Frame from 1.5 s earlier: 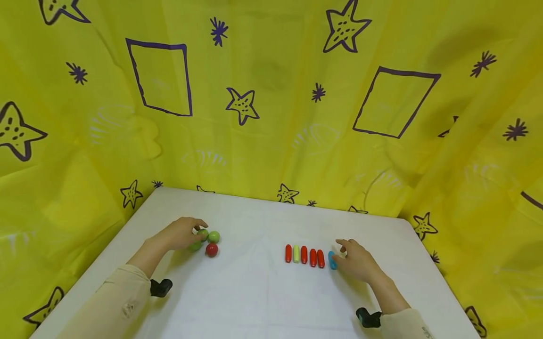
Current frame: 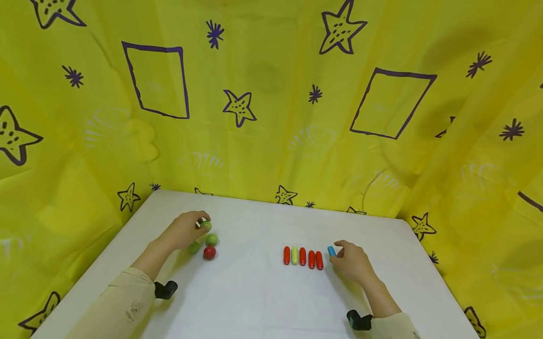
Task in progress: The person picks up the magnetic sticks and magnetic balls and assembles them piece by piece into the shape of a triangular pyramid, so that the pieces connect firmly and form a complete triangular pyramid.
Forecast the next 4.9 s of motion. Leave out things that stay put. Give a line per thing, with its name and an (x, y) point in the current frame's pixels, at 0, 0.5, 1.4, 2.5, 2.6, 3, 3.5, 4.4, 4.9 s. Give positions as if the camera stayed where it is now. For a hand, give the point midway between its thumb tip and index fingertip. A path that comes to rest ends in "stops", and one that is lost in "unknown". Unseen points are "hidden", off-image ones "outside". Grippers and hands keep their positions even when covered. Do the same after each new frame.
green magnetic ball: (206, 225) (215, 225) (239, 242) (262, 261) (263, 263) (265, 266) stops
blue magnetic stick: (332, 252) (327, 252) (306, 257) (287, 265) (286, 265) (284, 264) (282, 266) stops
left hand: (213, 227) (221, 227) (246, 243) (269, 262) (269, 264) (272, 267) (274, 270) stops
right hand: (338, 253) (332, 256) (309, 260) (288, 269) (287, 270) (286, 271) (284, 273) (317, 254) (323, 257)

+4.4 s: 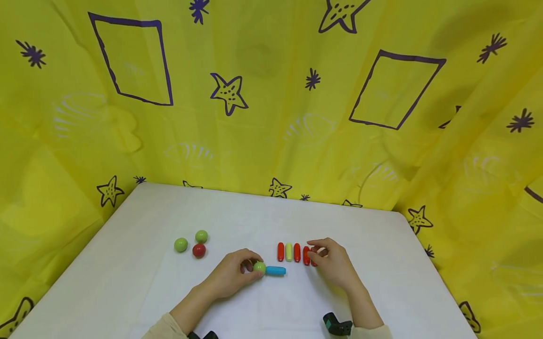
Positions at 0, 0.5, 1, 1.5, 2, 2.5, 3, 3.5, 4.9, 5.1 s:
red magnetic stick: (314, 257) (314, 257) (317, 253) (314, 247) (296, 249) (277, 260) (273, 263) (271, 263) (261, 261) (259, 262)
right hand: (312, 250) (318, 252) (320, 252) (316, 245) (297, 249) (279, 260) (275, 264) (274, 265) (280, 274) (280, 272)

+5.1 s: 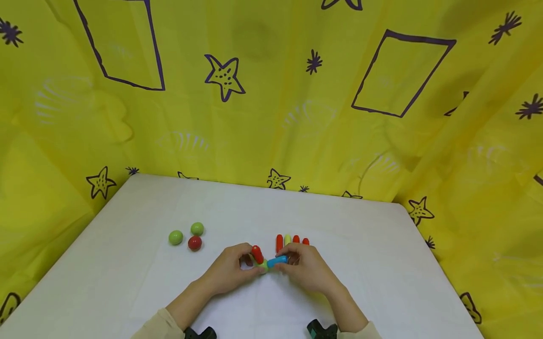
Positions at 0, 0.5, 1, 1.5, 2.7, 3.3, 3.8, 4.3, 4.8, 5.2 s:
green magnetic ball: (263, 266) (270, 268) (272, 268) stops
red magnetic ball: (194, 243) (194, 243) (194, 243) (194, 243) (194, 243) (194, 243) (196, 243) (211, 249) (230, 259) (238, 262)
left hand: (266, 268) (268, 264) (269, 265) (268, 264) (233, 233) (205, 234) (203, 244) (218, 251) (237, 261) (245, 264)

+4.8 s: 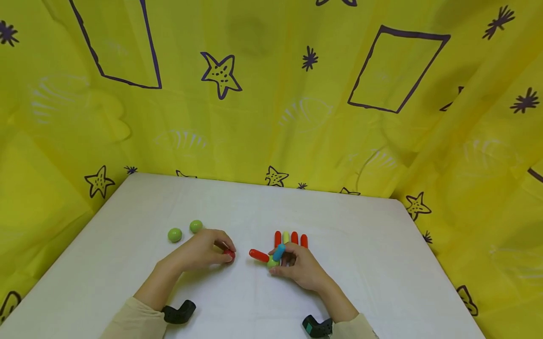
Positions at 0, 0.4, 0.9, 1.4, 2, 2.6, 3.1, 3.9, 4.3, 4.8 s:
blue magnetic stick: (278, 252) (276, 251) (270, 249) (270, 249) (267, 250) stops
red magnetic stick: (259, 255) (258, 256) (257, 261) (256, 264) stops
red magnetic ball: (229, 255) (237, 258) (239, 259) (240, 264) stops
left hand: (236, 257) (244, 260) (246, 260) (248, 263) stops
right hand: (274, 265) (274, 266) (274, 265) (275, 264) (275, 268) (276, 266) (280, 257) (307, 238) (306, 241) (308, 235)

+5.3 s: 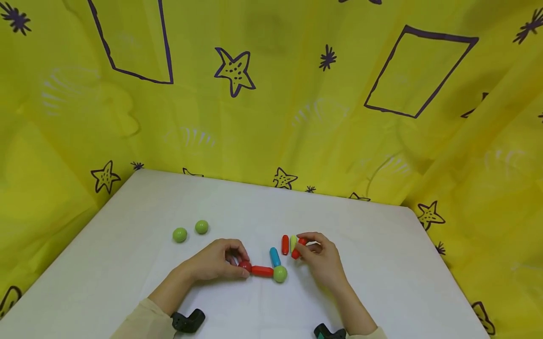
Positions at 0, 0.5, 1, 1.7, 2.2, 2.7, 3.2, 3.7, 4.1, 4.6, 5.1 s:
red magnetic stick: (299, 248) (273, 252) (257, 256) (256, 257) (257, 255) (258, 254) (257, 253) (257, 253) (257, 253) (254, 258) (253, 260)
left hand: (252, 270) (252, 270) (252, 268) (258, 265) (258, 268) (260, 269) (258, 268) (258, 269) (258, 269) (259, 267) (242, 235)
right hand: (301, 244) (277, 249) (263, 251) (266, 248) (274, 253) (274, 256) (274, 258) (278, 254) (293, 242) (285, 265) (283, 271)

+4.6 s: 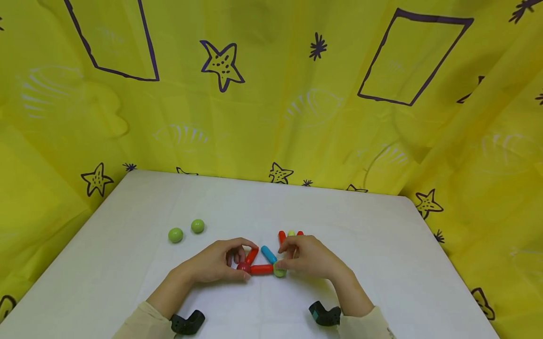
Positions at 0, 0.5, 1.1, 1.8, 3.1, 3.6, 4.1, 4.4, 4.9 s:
green magnetic ball: (279, 269) (279, 265) (279, 261) (278, 259) hidden hidden (278, 256) stops
blue magnetic stick: (269, 254) (267, 255) (263, 258) (262, 257) (258, 256) stops
red magnetic ball: (244, 269) (245, 275) (253, 289) (256, 290) stops
red magnetic stick: (252, 255) (250, 257) (250, 270) (249, 272) (247, 268) (247, 267) (251, 271) stops
green magnetic ball: (198, 226) (198, 226) (203, 227) (242, 250) stops
left hand: (257, 264) (239, 233) (210, 227) (249, 251) stops
right hand: (283, 261) (281, 267) (281, 263) (280, 261) (248, 283) (251, 280) (267, 254) (292, 234) (302, 238)

